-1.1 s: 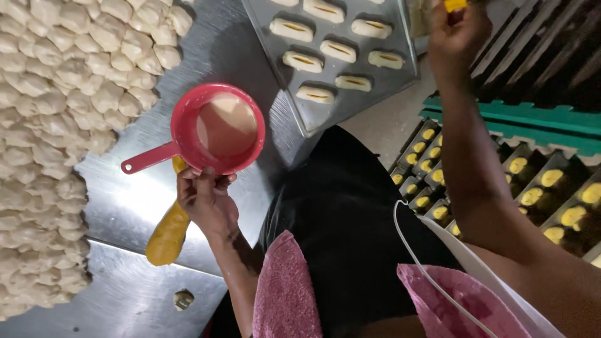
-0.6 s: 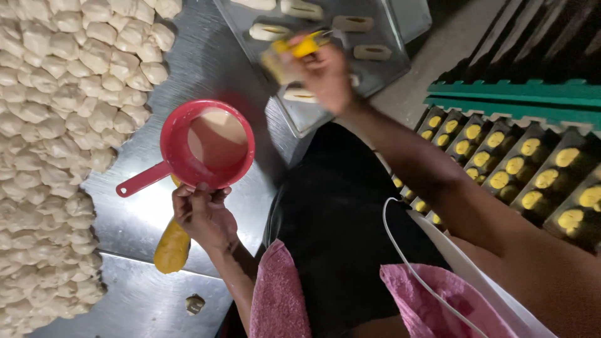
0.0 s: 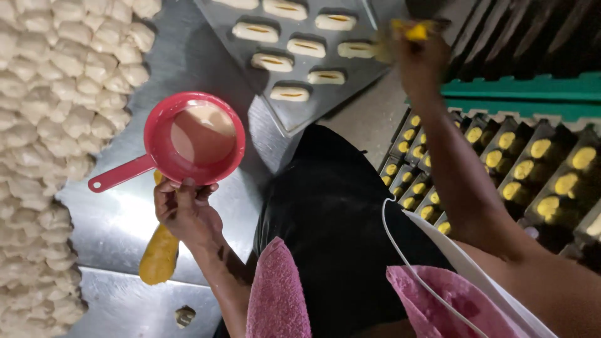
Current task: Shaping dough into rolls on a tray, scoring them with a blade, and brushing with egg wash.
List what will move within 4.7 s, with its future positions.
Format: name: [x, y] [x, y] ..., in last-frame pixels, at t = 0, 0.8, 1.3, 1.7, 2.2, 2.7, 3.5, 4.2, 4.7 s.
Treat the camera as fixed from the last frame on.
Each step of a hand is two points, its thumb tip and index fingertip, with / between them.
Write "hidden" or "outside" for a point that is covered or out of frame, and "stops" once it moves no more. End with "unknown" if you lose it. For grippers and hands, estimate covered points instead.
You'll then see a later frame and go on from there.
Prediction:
red plastic saucepan: [194, 139] [206, 138] [205, 140] [204, 140] [219, 145] [198, 170] [88, 301] outside hidden
yellow-handled brush: [408, 34] [342, 71] [350, 84] [271, 79] [415, 14] [223, 62] [82, 275] outside hidden
left hand: [185, 179]/[177, 180] [194, 178]/[187, 177] [191, 179]/[184, 179] [192, 180]/[186, 180] [204, 179]/[201, 181] [193, 205]/[186, 207] [123, 323]/[123, 324] outside [223, 175]/[223, 168]
right hand: [398, 34]/[407, 28] [348, 69]/[351, 65] [348, 84]/[351, 78] [273, 86]/[276, 76] [411, 10]/[417, 7] [225, 67]/[225, 53] [146, 212]/[133, 203] [228, 144]/[226, 140] [345, 83]/[351, 77]

